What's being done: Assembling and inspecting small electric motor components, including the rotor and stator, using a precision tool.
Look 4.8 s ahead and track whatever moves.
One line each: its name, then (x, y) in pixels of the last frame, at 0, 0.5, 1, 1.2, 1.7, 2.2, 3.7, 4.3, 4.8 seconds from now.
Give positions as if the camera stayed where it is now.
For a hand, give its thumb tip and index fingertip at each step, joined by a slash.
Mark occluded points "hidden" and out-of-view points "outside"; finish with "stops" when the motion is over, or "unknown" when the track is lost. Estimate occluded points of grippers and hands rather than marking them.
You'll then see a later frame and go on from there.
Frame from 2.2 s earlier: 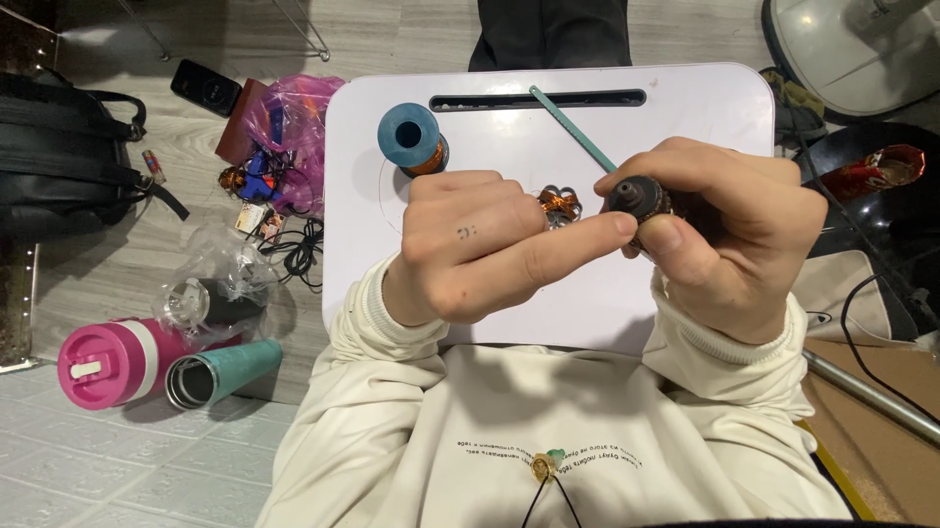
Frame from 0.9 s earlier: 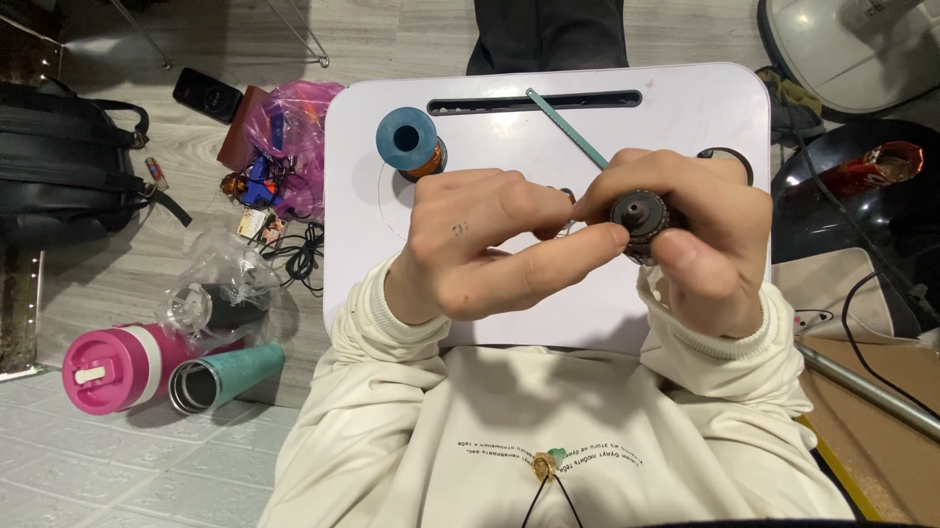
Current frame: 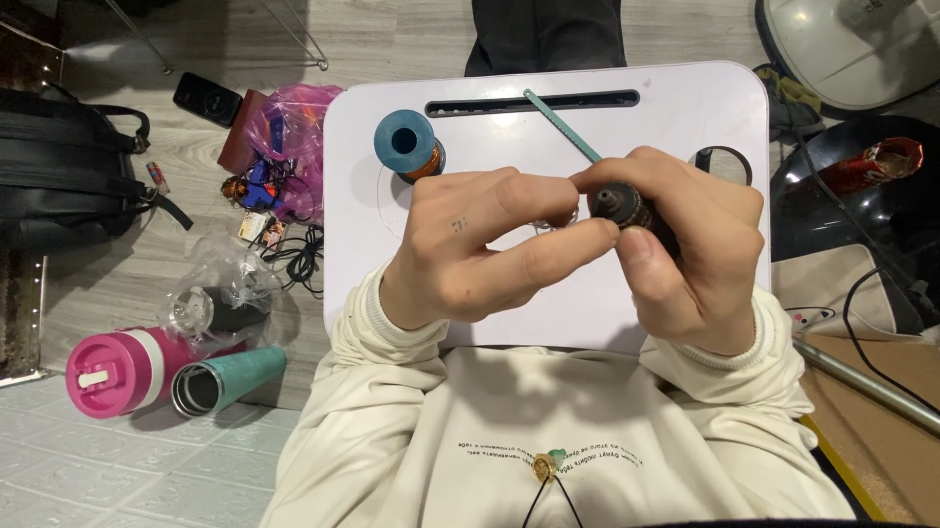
dark motor rotor with copper windings: (632, 216) (634, 207) (631, 215) (629, 214) (631, 212) (642, 229) (634, 248) (633, 219) (633, 207)
left hand: (548, 200)/(601, 230) (584, 210)/(596, 207) (578, 215)/(587, 212) (573, 212)/(590, 215) (576, 203)/(611, 216) (588, 216)/(615, 227) (598, 260)/(592, 235) (597, 240)/(587, 224) (602, 238)/(591, 220)
right hand: (628, 222)/(584, 182) (635, 212)/(602, 153) (630, 220)/(628, 142) (630, 219)/(627, 142) (646, 214)/(583, 155) (656, 213)/(578, 194) (646, 262)/(596, 230) (663, 206)/(592, 208) (624, 231)/(586, 196)

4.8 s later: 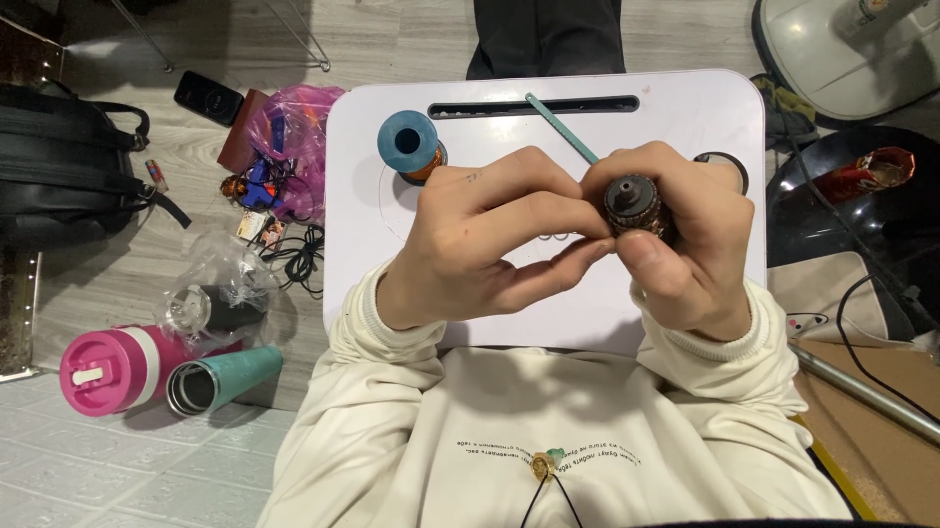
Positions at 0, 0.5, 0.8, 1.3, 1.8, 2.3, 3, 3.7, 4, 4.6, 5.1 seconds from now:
dark motor rotor with copper windings: (637, 208) (636, 213) (634, 212) (626, 218) (624, 221) (614, 202) (628, 204) (629, 209) (630, 210) (622, 219) (622, 219)
left hand: (607, 238)/(597, 220) (603, 230)/(592, 214) (600, 224)/(589, 212) (591, 220)/(575, 214) (588, 219)/(572, 214) (585, 202)/(584, 192) (578, 210)/(580, 189) (581, 217)/(587, 193) (583, 206)/(584, 199) (582, 210)/(576, 211) (582, 214)/(583, 208)
right hand: (629, 231)/(591, 198) (627, 225)/(586, 198) (633, 221)/(587, 198) (630, 218)/(580, 211) (633, 218)/(577, 217) (621, 202)/(555, 151) (612, 201)/(623, 113) (616, 207)/(636, 121) (618, 212)/(632, 123) (613, 224)/(626, 136) (613, 225)/(619, 136)

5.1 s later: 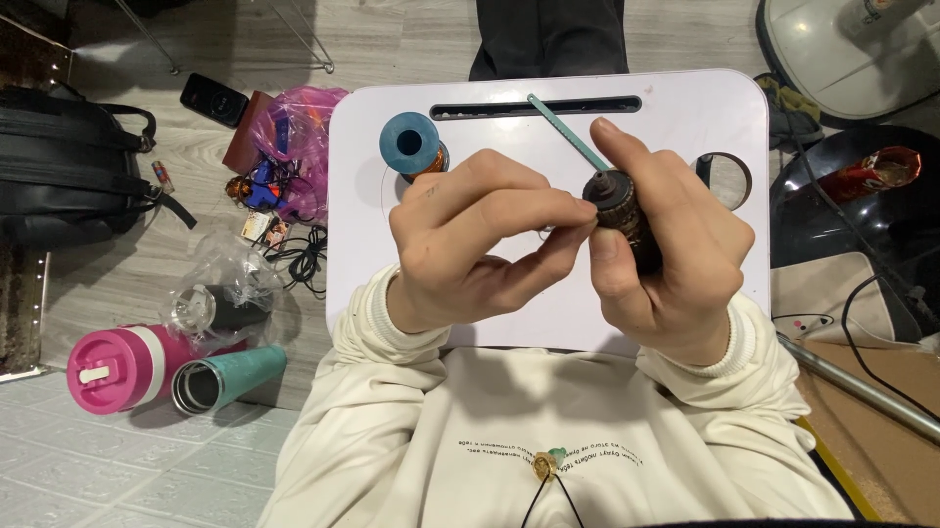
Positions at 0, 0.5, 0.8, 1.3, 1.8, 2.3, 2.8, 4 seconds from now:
dark motor rotor with copper windings: (620, 216) (629, 211) (636, 214) (642, 222) (640, 228) (639, 231) (635, 238) (634, 244)
left hand: (579, 211)/(580, 205) (580, 222)/(591, 207) (588, 231)/(600, 211) (603, 229)/(599, 222) (607, 233)/(591, 229) (613, 242)/(590, 234) (605, 242)/(593, 235) (598, 242)/(587, 231)
right hand: (610, 222)/(616, 133) (621, 212)/(605, 144) (621, 211)/(614, 183) (628, 221)/(617, 196) (628, 231)/(613, 206) (635, 231)/(607, 218) (642, 244)/(605, 221) (650, 234)/(603, 228)

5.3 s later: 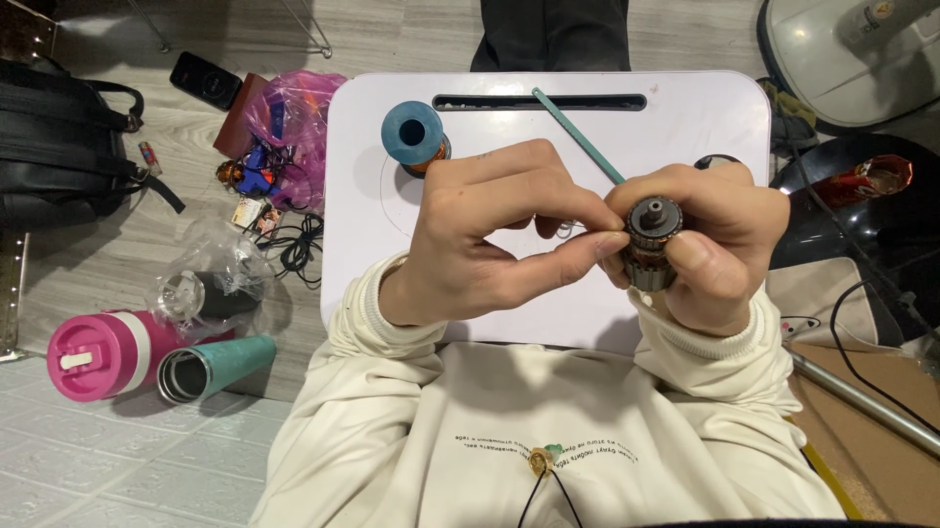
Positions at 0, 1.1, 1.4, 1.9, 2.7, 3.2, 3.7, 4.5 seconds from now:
dark motor rotor with copper windings: (652, 241) (647, 227) (643, 222) (641, 232) (653, 242) (654, 233) (649, 221) (646, 227)
left hand: (621, 236)/(611, 229) (619, 248)/(633, 224) (611, 239)/(624, 220) (606, 224)/(605, 219) (609, 218)/(622, 229) (609, 235)/(616, 235) (605, 222)/(631, 226) (609, 220)/(620, 217)
right hand: (672, 230)/(614, 220) (655, 233)/(611, 198) (649, 223)/(607, 207) (659, 226)/(603, 219) (668, 229)/(607, 232) (671, 225)/(615, 216) (655, 227)/(617, 208) (682, 228)/(602, 180)

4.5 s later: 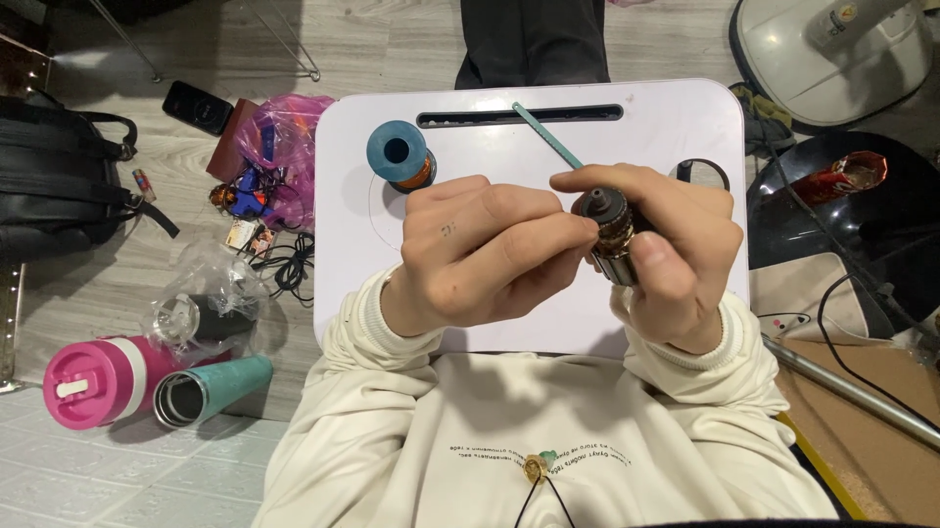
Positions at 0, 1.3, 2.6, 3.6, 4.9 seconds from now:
right hand: (639, 230)/(569, 188) (623, 232)/(593, 208) (623, 236)/(573, 199) (615, 232)/(573, 191) (632, 226)/(573, 188)

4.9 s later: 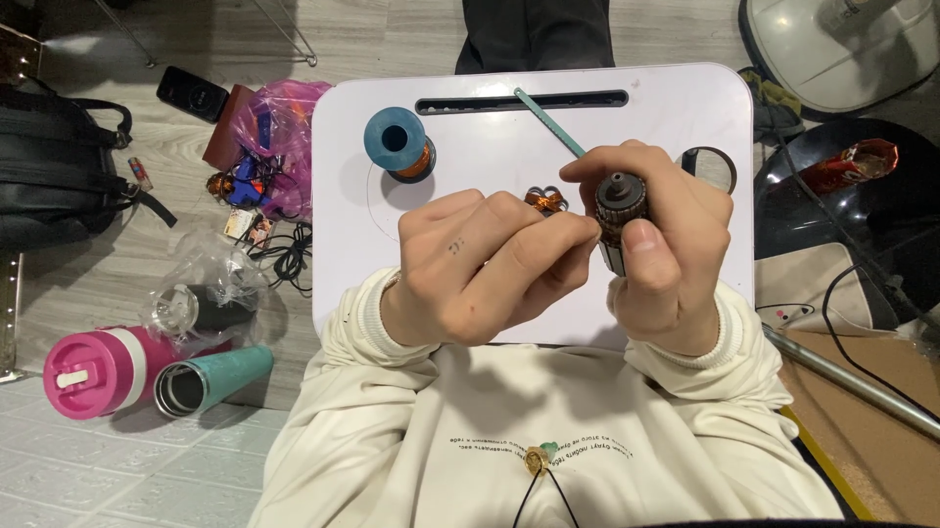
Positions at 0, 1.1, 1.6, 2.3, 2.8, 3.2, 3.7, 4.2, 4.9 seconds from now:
right hand: (639, 218)/(578, 178) (632, 219)/(576, 177) (630, 219)/(578, 177) (630, 219)/(580, 177) (632, 218)/(582, 177) (632, 220)/(581, 178) (631, 224)/(581, 180) (628, 225)/(580, 180) (603, 225)/(578, 170)

